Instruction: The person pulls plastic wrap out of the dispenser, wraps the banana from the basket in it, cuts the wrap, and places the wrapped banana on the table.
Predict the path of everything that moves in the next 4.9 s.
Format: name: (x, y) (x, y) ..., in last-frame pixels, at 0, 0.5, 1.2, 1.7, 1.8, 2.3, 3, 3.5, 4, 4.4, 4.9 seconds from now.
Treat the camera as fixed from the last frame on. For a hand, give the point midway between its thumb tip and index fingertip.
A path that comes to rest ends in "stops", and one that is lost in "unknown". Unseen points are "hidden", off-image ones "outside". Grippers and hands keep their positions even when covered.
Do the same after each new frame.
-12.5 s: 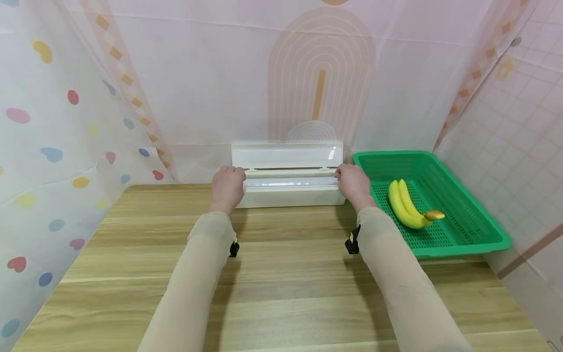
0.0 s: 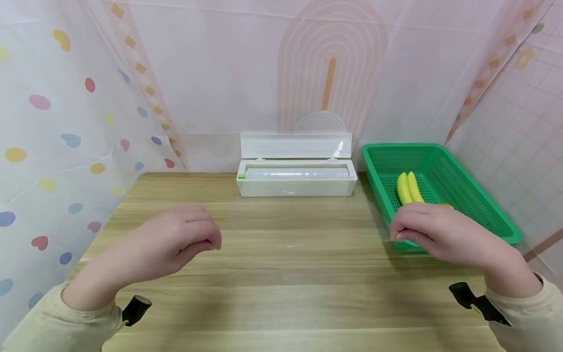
clear plastic wrap: (302, 208) (302, 220) (301, 233) (301, 238) stops
left hand: (203, 246) (208, 269) (214, 289) (223, 297) (223, 297) (226, 298) (227, 299) (224, 299) (223, 296) (232, 273) (238, 271)
right hand: (382, 240) (375, 258) (360, 282) (356, 290) (354, 292) (351, 293) stops

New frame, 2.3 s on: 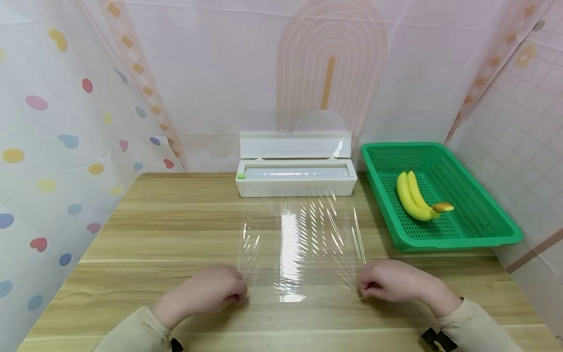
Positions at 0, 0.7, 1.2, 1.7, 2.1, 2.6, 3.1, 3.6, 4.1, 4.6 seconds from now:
left hand: (225, 300) (227, 300) (224, 300) (223, 297) (231, 274) (237, 272) stops
right hand: (351, 293) (349, 294) (351, 295) (351, 295) (349, 295) (350, 297) (349, 271) (352, 266) (338, 248) (339, 249)

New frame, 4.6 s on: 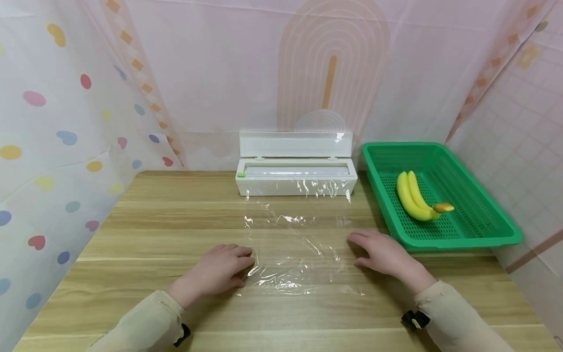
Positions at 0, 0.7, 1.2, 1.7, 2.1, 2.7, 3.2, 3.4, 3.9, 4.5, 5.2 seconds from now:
left hand: (237, 272) (237, 263) (240, 254) stops

